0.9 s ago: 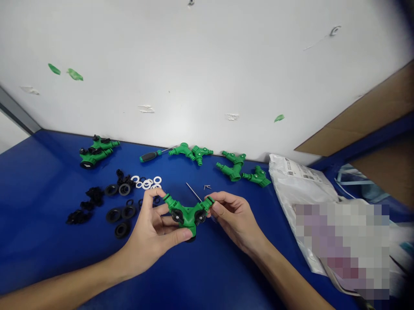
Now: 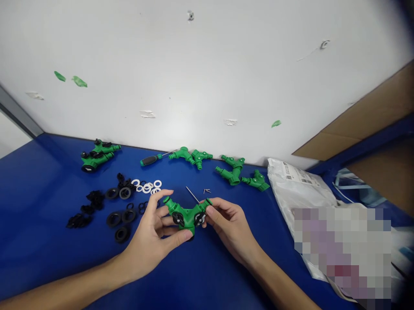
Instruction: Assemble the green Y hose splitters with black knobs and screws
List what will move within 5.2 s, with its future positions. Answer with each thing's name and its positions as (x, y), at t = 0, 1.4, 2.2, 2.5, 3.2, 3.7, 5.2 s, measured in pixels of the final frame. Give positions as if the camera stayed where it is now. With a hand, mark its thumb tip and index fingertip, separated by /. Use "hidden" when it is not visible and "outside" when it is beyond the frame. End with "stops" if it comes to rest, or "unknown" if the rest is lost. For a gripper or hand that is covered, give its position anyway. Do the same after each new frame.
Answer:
green Y splitter with black knobs: (188, 218) (94, 157) (100, 153) (98, 152) (88, 161) stops
green Y splitter without knobs: (232, 176) (232, 176) (232, 176) (232, 176) (232, 176) (231, 173) (172, 205)
left hand: (192, 229)/(173, 194) (109, 154)/(95, 144) (108, 154)/(100, 147) (107, 154)/(102, 150) (131, 191)/(129, 184) (155, 180)/(152, 184) (172, 202)/(172, 202)
right hand: (205, 207)/(200, 210) (213, 196)/(206, 192) (207, 202)/(201, 198) (205, 204)/(201, 200) (216, 197)/(210, 197) (229, 176)/(226, 171) (218, 191)/(216, 190)

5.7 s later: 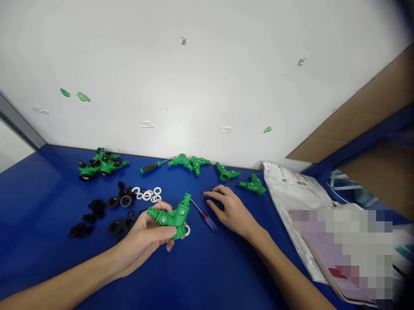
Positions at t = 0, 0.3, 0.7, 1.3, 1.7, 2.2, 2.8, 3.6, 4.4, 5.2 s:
green Y splitter without knobs: (174, 220) (179, 229) (184, 266) (184, 281) (182, 273) (185, 265) (171, 221) (172, 223) stops
large white washer: (187, 230) (187, 230) (187, 230) (187, 230) (187, 230) (187, 230) (187, 230) (193, 223) (199, 215) (200, 213)
black threaded adapter ring: (129, 224) (129, 224) (129, 224) (129, 223) (138, 211) (218, 204) hidden hidden (210, 246) (210, 246)
left hand: (180, 227)/(172, 217) (188, 241)/(184, 217) (189, 302)/(198, 229) outside/(206, 251) outside/(204, 244) outside/(199, 242) (170, 216)/(169, 203) (173, 217)/(171, 205) (174, 222)/(172, 209) (181, 236)/(178, 212)
right hand: (210, 200)/(202, 195) (209, 199)/(202, 192) (203, 205)/(196, 202) (136, 226)/(126, 216) (141, 220)/(130, 209) (214, 210)/(209, 202) (196, 242)/(191, 226) (200, 227)/(195, 234) (200, 216)/(201, 213) (200, 222)/(207, 224)

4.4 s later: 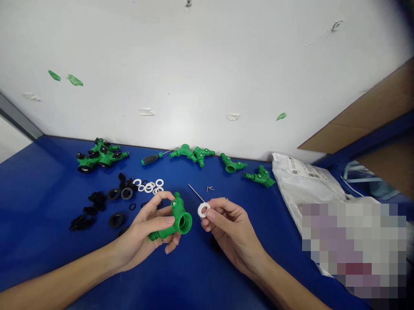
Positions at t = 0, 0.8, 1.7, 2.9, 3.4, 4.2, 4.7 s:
green Y splitter without knobs: (177, 220) (176, 220) (178, 235) (178, 237) (178, 233) (175, 224) (180, 244)
large white washer: (204, 210) (205, 208) (188, 231) (185, 233) (186, 229) (181, 219) hidden
black threaded adapter ring: (215, 244) (215, 244) hidden hidden hidden (215, 239) (197, 243)
left hand: (177, 217)/(175, 203) (185, 231)/(180, 205) (192, 241)/(199, 229) (189, 247)/(198, 233) (188, 243)/(197, 229) (185, 232)/(188, 216) (194, 257)/(200, 243)
right hand: (205, 211)/(206, 208) (205, 217)/(213, 219) (195, 241)/(184, 232) (196, 244)/(186, 246) (198, 238)/(184, 235) (213, 249)/(205, 241) (204, 253)/(185, 237)

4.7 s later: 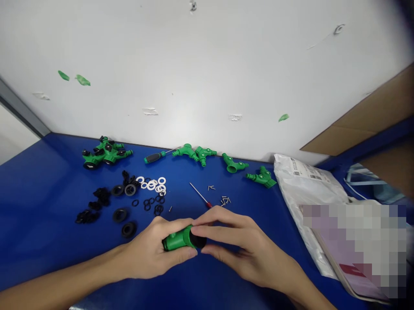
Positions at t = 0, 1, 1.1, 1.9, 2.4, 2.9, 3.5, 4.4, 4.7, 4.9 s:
green Y splitter without knobs: (182, 239) (181, 249) (181, 248) (181, 232) (183, 231) (183, 236) (182, 236) (182, 241) stops
black threaded adapter ring: (198, 238) (197, 251) (199, 249) (196, 230) (198, 230) (199, 237) (197, 236) (199, 240) stops
left hand: (195, 252)/(201, 239) (195, 268)/(193, 273) (198, 268)/(194, 272) (196, 241)/(199, 226) (194, 242)/(197, 225) (193, 246)/(202, 227) (191, 248)/(202, 232) (193, 253)/(195, 251) (195, 261)/(196, 258) (194, 258)/(197, 252)
right hand: (204, 247)/(187, 231) (204, 257)/(183, 251) (199, 264)/(188, 244) (199, 241)/(190, 222) (202, 234)/(196, 224) (197, 252)/(187, 226) (195, 253)/(197, 232) (197, 254)/(195, 230) (196, 261)/(200, 240) (194, 258)/(201, 239)

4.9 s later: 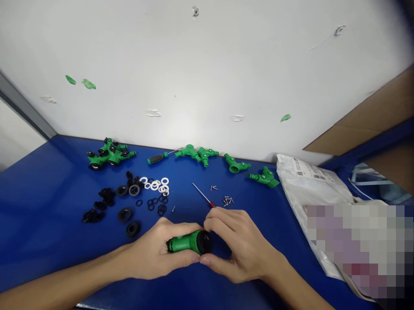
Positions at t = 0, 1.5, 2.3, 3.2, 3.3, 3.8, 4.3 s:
green Y splitter without knobs: (188, 242) (186, 240) (185, 239) (182, 237) stops
black threaded adapter ring: (204, 242) (196, 235) (196, 232) (188, 227) (188, 229) (193, 230) (193, 233)
small white washer: hidden (156, 182) (197, 227) (194, 226) (194, 228) (194, 230) (195, 232)
left hand: (199, 257)/(202, 252) (199, 256)/(195, 238) (201, 247)/(202, 231) (194, 241)/(197, 221) (195, 240)/(196, 222) (193, 242)/(202, 224) (192, 246)/(201, 228)
right hand: (199, 257)/(206, 239) (159, 180)/(155, 181) (204, 230)/(194, 235) (204, 236)/(193, 232) (203, 237)/(193, 233) (202, 242)/(195, 233) (202, 242)/(195, 237)

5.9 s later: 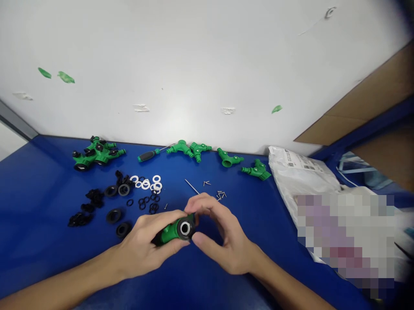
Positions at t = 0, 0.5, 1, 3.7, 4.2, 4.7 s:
green Y splitter without knobs: (173, 231) (181, 233) (177, 258) (166, 202) (165, 196) (165, 195)
black threaded adapter ring: (185, 228) (191, 236) (191, 264) hidden hidden hidden
small white washer: (185, 228) (191, 235) (190, 264) hidden hidden hidden
left hand: (183, 238)/(192, 219) (182, 240)/(194, 223) (190, 274)/(199, 272) (164, 208)/(176, 199) (171, 196)/(177, 194) (166, 196)/(174, 194)
right hand: (193, 236)/(190, 217) (189, 242)/(188, 222) (185, 270)/(184, 239) unknown

